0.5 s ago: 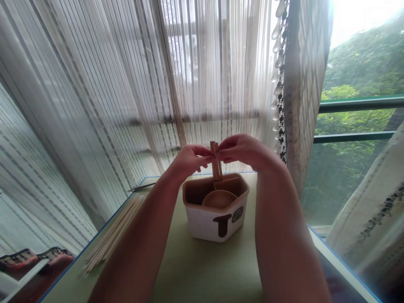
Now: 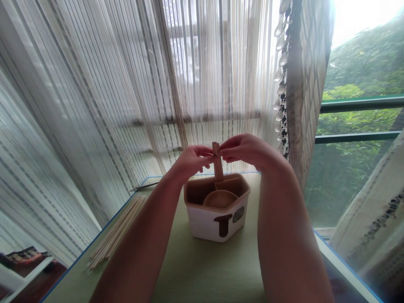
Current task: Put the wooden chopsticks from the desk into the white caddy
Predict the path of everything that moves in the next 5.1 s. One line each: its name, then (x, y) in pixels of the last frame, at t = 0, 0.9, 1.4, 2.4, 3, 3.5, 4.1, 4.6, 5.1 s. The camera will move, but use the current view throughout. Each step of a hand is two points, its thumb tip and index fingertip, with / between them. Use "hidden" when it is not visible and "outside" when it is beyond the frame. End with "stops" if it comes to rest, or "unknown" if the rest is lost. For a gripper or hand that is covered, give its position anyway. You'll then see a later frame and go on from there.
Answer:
brown wooden chopstick: hidden hidden hidden hidden hidden outside outside (94, 297) (206, 162)
left hand: (220, 158)/(217, 155) (222, 159)/(217, 156) (157, 178)/(154, 171) (123, 258)/(129, 252) (123, 261)/(122, 257) outside outside outside/(36, 300) (171, 109)/(168, 104)
right hand: (217, 154)/(217, 152) (216, 152)/(218, 151) (217, 141)/(216, 139) (163, 273)/(156, 266) (161, 276)/(155, 269) (165, 267)/(167, 242) (140, 298)/(133, 273) (144, 292)/(140, 274) (215, 182)/(211, 184)

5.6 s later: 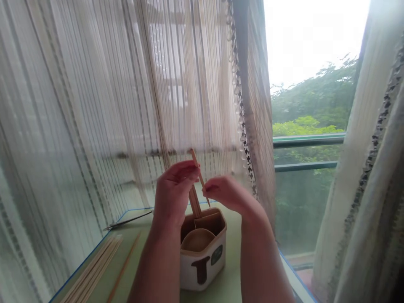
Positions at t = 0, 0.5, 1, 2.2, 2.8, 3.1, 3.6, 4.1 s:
brown wooden chopstick: (201, 178) (195, 175) (195, 173) (196, 190) (196, 199) stops
left hand: (201, 167)/(196, 160) (197, 170)/(192, 164) (198, 176)/(195, 169) (195, 180)/(195, 178) (194, 187)/(194, 183) (190, 194)/(192, 189) stops
right hand: (204, 194)/(203, 195) (200, 199)/(200, 199) (199, 195)/(198, 195) (203, 213)/(201, 210) (198, 212)/(196, 208) (200, 212)/(197, 211) (196, 211)/(196, 210) (194, 212)/(195, 210)

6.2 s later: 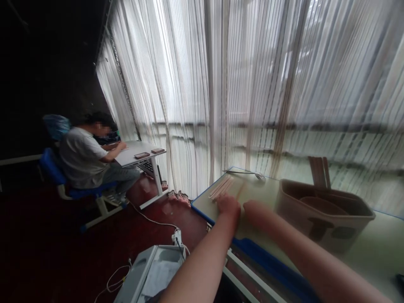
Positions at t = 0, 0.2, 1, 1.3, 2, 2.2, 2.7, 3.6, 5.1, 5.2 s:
brown wooden chopstick: (241, 191) (241, 191) (245, 196) (244, 199) (251, 181) (252, 178) (263, 164) (346, 144) (328, 172) (325, 171)
left hand: (234, 201)/(232, 200) (230, 199)/(231, 201) (241, 200)/(241, 202) (238, 194)/(237, 194) (243, 198)/(245, 193) (251, 201)/(251, 198) (261, 193)/(261, 192) (344, 178)/(343, 179) (324, 168)/(314, 167) (325, 169)/(318, 168)
right hand: (251, 217)/(247, 215) (249, 212)/(247, 211) (250, 199)/(244, 197) (252, 196)/(250, 199) (249, 183)/(249, 187) (250, 184)/(248, 182) (262, 178)/(259, 175) (348, 159)/(342, 159) (335, 188)/(333, 188) (335, 190)/(331, 188)

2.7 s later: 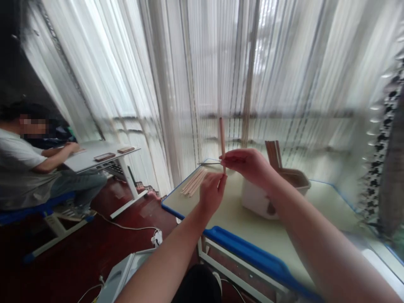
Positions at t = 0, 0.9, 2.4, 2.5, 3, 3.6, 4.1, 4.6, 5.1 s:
brown wooden chopstick: (223, 149) (288, 126) (280, 152) (278, 152) (280, 152) stops
left hand: (225, 178)/(226, 178) (291, 156)/(290, 157) (276, 149)/(270, 149) (277, 150)/(273, 150) (280, 153)/(276, 152) (223, 171)/(221, 168) (186, 181)/(187, 181) (191, 183)/(192, 182) (197, 182)/(194, 182)
right hand: (221, 164)/(220, 161) (291, 138)/(288, 139) (285, 166)/(284, 166) (285, 167)/(283, 166) (279, 161)/(277, 160) (280, 149)/(282, 148) (201, 188)/(194, 180) (204, 188)/(202, 189) (210, 190)/(207, 191)

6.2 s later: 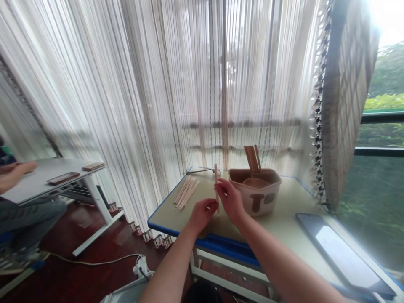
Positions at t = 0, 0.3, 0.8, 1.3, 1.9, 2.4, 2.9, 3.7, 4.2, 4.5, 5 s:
pale wooden chopstick: (217, 189) (216, 191) (212, 198) (212, 187) (220, 177) (262, 160) (247, 173) (242, 174) (241, 178) stops
left hand: (218, 205)/(220, 203) (217, 209)/(218, 209) (210, 202)/(214, 207) (214, 206)/(214, 198) (219, 196)/(221, 193) (242, 179)/(248, 174) (240, 188)/(244, 179) (231, 180)/(233, 173) (225, 176)/(226, 172) (197, 179)/(196, 174) (192, 198)/(191, 197)
right hand: (218, 188)/(217, 182) (218, 188)/(213, 184) (215, 192)/(208, 187) (211, 193)/(209, 190) (220, 185)/(219, 181) (259, 162)/(261, 164) (249, 164)/(246, 167) (240, 173)/(240, 170) (244, 173)/(242, 167) (218, 198)/(214, 186) (209, 207)/(205, 196)

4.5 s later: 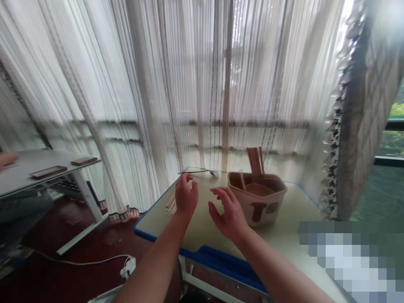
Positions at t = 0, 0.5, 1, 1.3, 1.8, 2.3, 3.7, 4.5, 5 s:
pale wooden chopstick: hidden hidden (186, 190) (192, 195) (204, 192) (205, 192) (194, 188) (252, 164) (235, 166)
left hand: (192, 177)/(192, 172) (186, 197)/(185, 196) (181, 198)/(183, 198) (186, 200)/(185, 199) (192, 196)/(192, 196) (195, 194)/(197, 193) (184, 188)/(177, 179) (230, 173)/(229, 164) (240, 176)/(241, 174)
right hand: (214, 200)/(211, 187) (203, 208)/(200, 196) (209, 207)/(204, 198) (212, 209)/(203, 201) (212, 205)/(204, 193) (212, 201)/(209, 188) (207, 203)/(204, 198) (257, 177)/(251, 175) (249, 179)/(245, 176)

